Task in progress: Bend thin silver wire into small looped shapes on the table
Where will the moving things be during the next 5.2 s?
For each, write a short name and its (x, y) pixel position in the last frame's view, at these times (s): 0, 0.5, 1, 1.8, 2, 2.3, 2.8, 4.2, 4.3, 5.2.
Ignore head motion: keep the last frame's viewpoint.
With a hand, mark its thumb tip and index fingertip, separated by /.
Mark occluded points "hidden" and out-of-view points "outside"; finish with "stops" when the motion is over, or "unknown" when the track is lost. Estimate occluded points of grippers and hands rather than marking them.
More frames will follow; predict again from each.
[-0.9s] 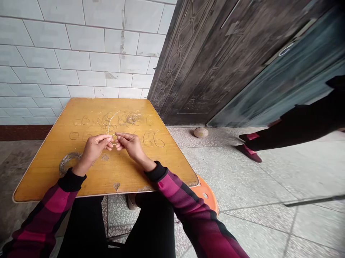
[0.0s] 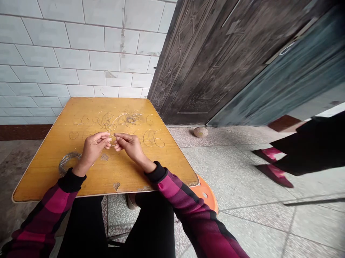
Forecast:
thin silver wire piece: (114, 125) (113, 131) (130, 128) (167, 138) stops
thin silver wire piece: hidden hidden hidden hidden hidden hidden hidden (81, 156) (82, 153) (135, 124)
left hand: (111, 139)/(110, 136) (108, 137)/(107, 135) (110, 138)/(109, 135) (111, 139)/(110, 137) (107, 136)/(106, 134) (69, 140)/(70, 135) (66, 170)/(72, 167) (66, 154)/(66, 140) (72, 148)/(66, 132) (83, 164)/(82, 161)
right hand: (115, 138)/(113, 136) (116, 138)/(113, 135) (133, 134)/(131, 132) (175, 141)/(171, 143) (176, 141)/(172, 144) (166, 145)/(163, 142) (85, 159)/(80, 158) (83, 151)/(86, 152) (87, 146)/(90, 147) (138, 126)/(141, 125)

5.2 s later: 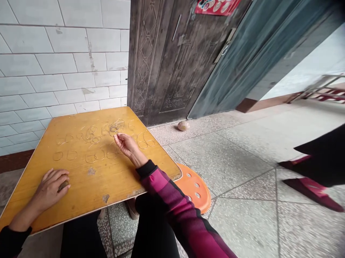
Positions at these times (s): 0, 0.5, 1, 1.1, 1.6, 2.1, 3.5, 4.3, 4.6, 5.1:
coil of silver wire: (59, 186) (41, 187) stops
thin silver wire piece: (115, 134) (108, 141) (86, 149) (82, 153) (81, 141) (92, 141) (97, 145) stops
left hand: (69, 185)/(69, 182) (102, 149)/(106, 148) (76, 140)/(77, 140) (70, 140)/(69, 139) (81, 141)/(79, 142) (89, 144)/(89, 145) (95, 147)/(97, 151) (90, 146)/(92, 150) (91, 146)/(93, 148) (92, 145)/(93, 146)
right hand: (117, 135)/(120, 134) (112, 141)/(112, 143) (102, 152)/(99, 153) (97, 159)/(94, 159) (100, 153)/(97, 152) (102, 147)/(99, 143) (99, 146)/(100, 149) (100, 147)/(101, 151) (100, 148)/(101, 151) (99, 150)/(99, 149)

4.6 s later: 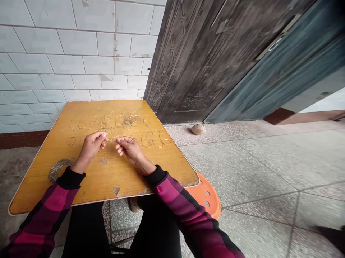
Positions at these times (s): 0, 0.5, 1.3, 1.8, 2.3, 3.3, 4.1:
thin silver wire piece: (111, 136) (111, 135) (113, 136) (114, 133) (116, 128) (115, 138) (95, 142)
left hand: (107, 135)/(108, 138) (108, 135)/(109, 136) (111, 138)/(112, 143) (111, 139)/(112, 145) (113, 141)/(113, 146) (99, 148)/(99, 144) (74, 176)/(65, 160)
right hand: (117, 139)/(116, 142) (115, 141)/(114, 139) (118, 136)/(121, 145) (118, 137)/(122, 147) (120, 136)/(120, 145) (120, 138)/(119, 138) (96, 143)/(96, 143)

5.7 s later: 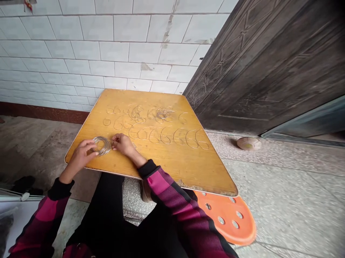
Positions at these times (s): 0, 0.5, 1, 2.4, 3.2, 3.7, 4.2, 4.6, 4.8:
thin silver wire piece: hidden hidden (107, 141) (122, 124) (154, 117) (157, 136) (160, 141) stops
left hand: (97, 151)/(97, 148) (96, 148)/(99, 150) (103, 138)/(105, 139) (100, 134)/(99, 129) (148, 128)/(145, 128) (156, 138)/(154, 140) (160, 145)/(156, 150) (160, 146)/(156, 151) (159, 144)/(156, 148)
right hand: (112, 144)/(112, 142) (113, 145)/(110, 145) (106, 142)/(104, 138) (126, 131)/(123, 132) (160, 133)/(158, 131) (156, 135)/(154, 130) (170, 128)/(168, 127) (174, 123)/(174, 123) (173, 122)/(172, 122)

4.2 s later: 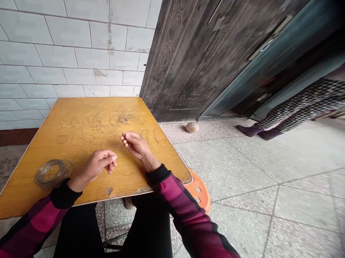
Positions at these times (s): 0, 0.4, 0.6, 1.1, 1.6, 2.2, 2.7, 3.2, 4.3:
thin silver wire piece: (119, 152) (119, 152) (118, 151) (107, 145) (107, 141) (101, 136) (100, 136) (102, 137) (103, 137)
left hand: (118, 157)/(116, 163) (119, 158)/(117, 164) (117, 155)/(116, 160) (102, 141)/(102, 142) (105, 142)/(106, 142) (103, 140)/(106, 145) (102, 143)/(105, 147) (102, 144)/(105, 149) (100, 139)/(101, 139)
right hand: (125, 135)/(124, 134) (129, 129)/(129, 130) (128, 128)/(128, 128) (115, 143)/(114, 142) (113, 141)/(109, 138) (111, 144)/(103, 139) (112, 145)/(105, 140) (113, 146)/(104, 140) (109, 140)/(108, 141)

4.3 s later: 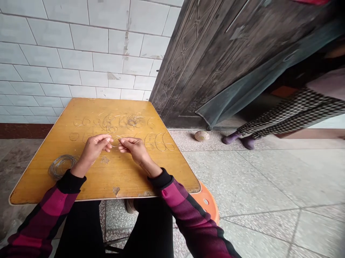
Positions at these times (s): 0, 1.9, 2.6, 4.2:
thin silver wire piece: (115, 137) (170, 164) stops
left hand: (112, 139)/(113, 139) (63, 175)/(65, 179) (51, 148)/(56, 149) (55, 141)/(53, 140)
right hand: (121, 140)/(119, 142) (135, 187)/(131, 184) (134, 187)/(130, 185) (62, 178)/(63, 178)

